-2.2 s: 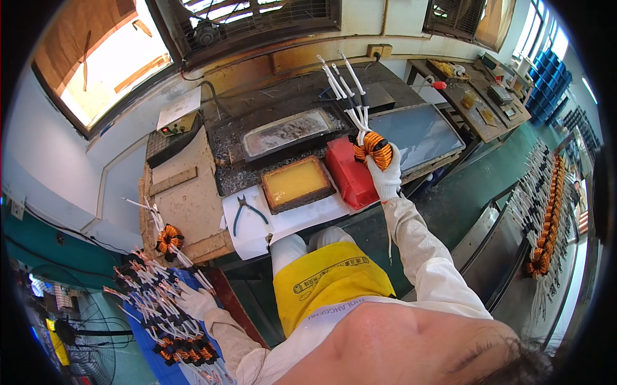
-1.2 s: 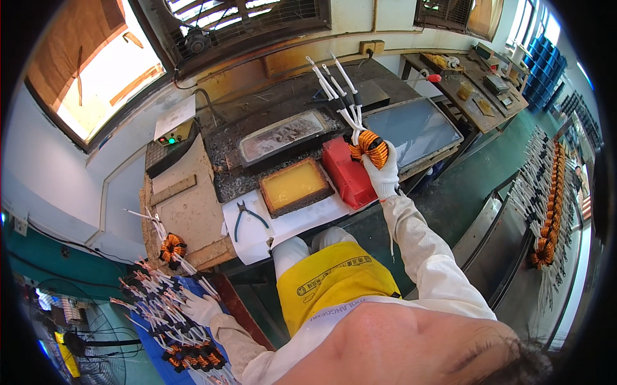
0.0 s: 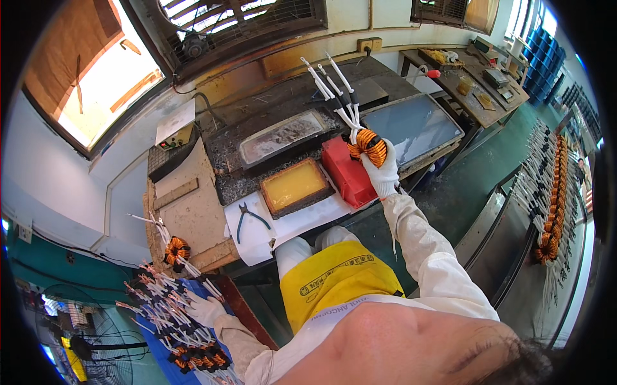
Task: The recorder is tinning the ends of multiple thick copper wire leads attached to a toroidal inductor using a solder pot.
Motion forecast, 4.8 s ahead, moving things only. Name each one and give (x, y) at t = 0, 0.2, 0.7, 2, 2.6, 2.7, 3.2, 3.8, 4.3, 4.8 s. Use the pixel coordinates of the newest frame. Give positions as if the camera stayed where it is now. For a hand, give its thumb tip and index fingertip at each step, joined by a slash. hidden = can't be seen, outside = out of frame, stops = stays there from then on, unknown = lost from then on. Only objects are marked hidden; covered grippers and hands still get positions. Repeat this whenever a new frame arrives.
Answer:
left hand: (207, 300)/(185, 292) (207, 299)/(185, 291) (206, 300)/(185, 293) (348, 132)/(355, 117) (347, 136)/(334, 116) (342, 141)/(331, 127) (347, 150)/(340, 146) stops

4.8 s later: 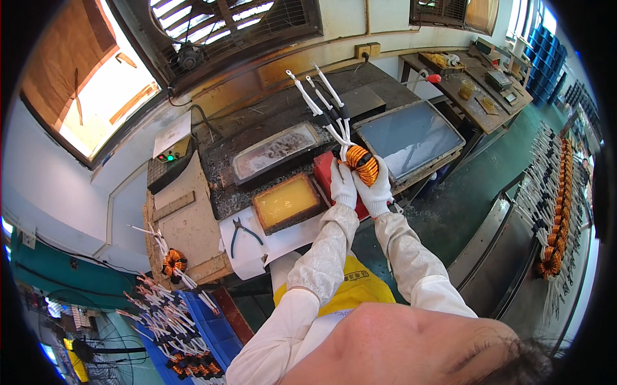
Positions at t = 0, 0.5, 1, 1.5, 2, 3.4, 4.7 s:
copper toroidal inductor with white leads: (361, 163) (360, 163) (361, 164) (361, 163) (361, 164) (374, 160) (544, 278)
left hand: (342, 164)/(334, 159) (342, 164)/(334, 160) (342, 164)/(334, 160) (342, 164)/(334, 160) (342, 164)/(334, 159) (339, 153)/(356, 150) (351, 254)/(361, 254)
right hand: (354, 174)/(376, 157) (355, 174)/(376, 157) (354, 174)/(376, 157) (355, 173)/(375, 157) (355, 174)/(376, 157) (374, 173)/(387, 150) (551, 284)/(558, 270)

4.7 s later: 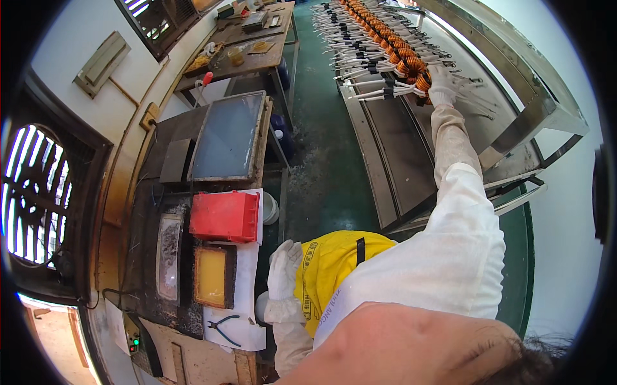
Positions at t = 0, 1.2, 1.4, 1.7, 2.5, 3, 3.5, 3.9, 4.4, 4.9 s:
copper toroidal inductor with white leads: outside outside outside outside outside outside outside outside outside (242, 383)
left hand: (281, 253)/(289, 244) (271, 277)/(270, 267) (266, 330)/(263, 325) outside (305, 384)/outside outside (304, 381)/outside outside outside outside
right hand: (433, 79)/(426, 68) (353, 69)/(347, 57) (266, 132)/(253, 128) (221, 257)/(213, 263) (263, 350)/(260, 355) (243, 372)/(236, 370) (265, 380)/(264, 377) (236, 381)/(241, 379) (282, 365)/(283, 359) (282, 359)/(281, 353)

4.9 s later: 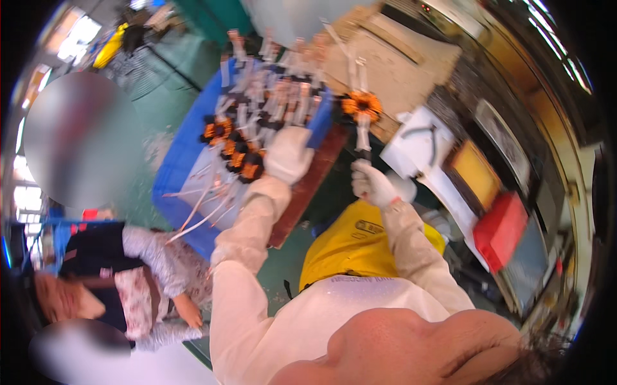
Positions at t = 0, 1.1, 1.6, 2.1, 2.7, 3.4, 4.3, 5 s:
copper toroidal inductor with white leads: (361, 106) (381, 138) (428, 252) (415, 276) (419, 283) (423, 275) (419, 274) (419, 279)
left hand: (313, 150)/(312, 134) (386, 180)/(382, 191) (410, 243)/(405, 237) (410, 251)/(407, 243) (416, 263)/(413, 263) (412, 261)/(410, 261) (424, 274)/(430, 273) (404, 265)/(406, 261)
right hand: (357, 165)/(365, 171) (449, 123)/(431, 114) (505, 262)/(497, 241) (461, 287)/(454, 274) (437, 295)/(434, 283) (443, 295)/(443, 284) (432, 316)/(437, 314) (401, 312)/(396, 312)

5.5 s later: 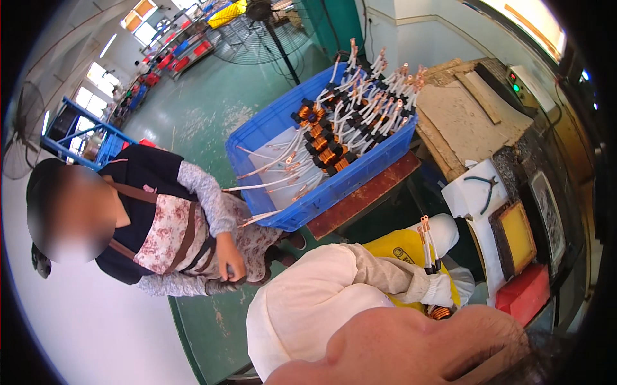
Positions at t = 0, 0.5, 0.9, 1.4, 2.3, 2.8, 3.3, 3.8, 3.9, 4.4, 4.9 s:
copper toroidal inductor with white leads: (440, 312) (439, 309) (442, 304) (444, 313) (444, 323) (443, 322) (443, 320) (441, 316) (445, 319) (446, 302) (448, 298)
left hand: (439, 303)/(440, 300) (445, 292)/(444, 290) (436, 245)/(436, 244) (384, 221)/(383, 220) (374, 224)/(374, 218) (365, 222)/(370, 212) (427, 249)/(435, 240) (423, 235)/(430, 230) (422, 232)/(429, 229) (410, 226)/(413, 226) (410, 214)/(413, 210)

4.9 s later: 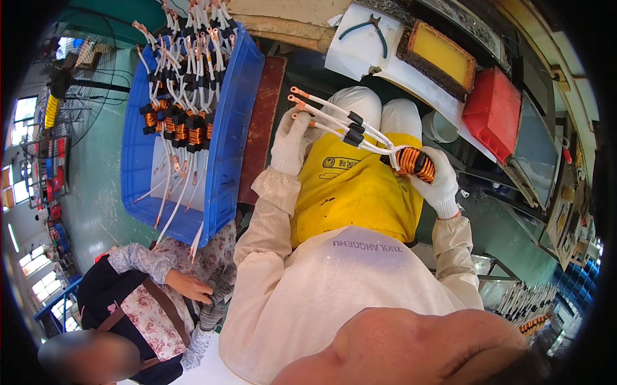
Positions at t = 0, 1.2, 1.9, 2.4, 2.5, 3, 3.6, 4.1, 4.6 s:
copper toroidal inductor with white leads: (414, 164) (415, 165) (416, 163) (414, 164) (416, 166) (424, 172) (513, 143) (513, 117) (516, 121)
left hand: (306, 116)/(307, 108) (294, 113)/(287, 95) (298, 130)/(292, 108) (300, 114)/(301, 96) (302, 112)/(302, 93) (324, 110)/(330, 106) (387, 145)/(395, 141) (417, 138)/(424, 135) (495, 97)/(496, 92)
right hand: (415, 175)/(423, 152) (416, 180)/(425, 156) (417, 179)/(426, 154) (417, 180)/(424, 155) (418, 182)/(426, 156) (422, 185)/(435, 163) (512, 159)/(527, 136) (516, 126)/(526, 104) (518, 132)/(530, 109)

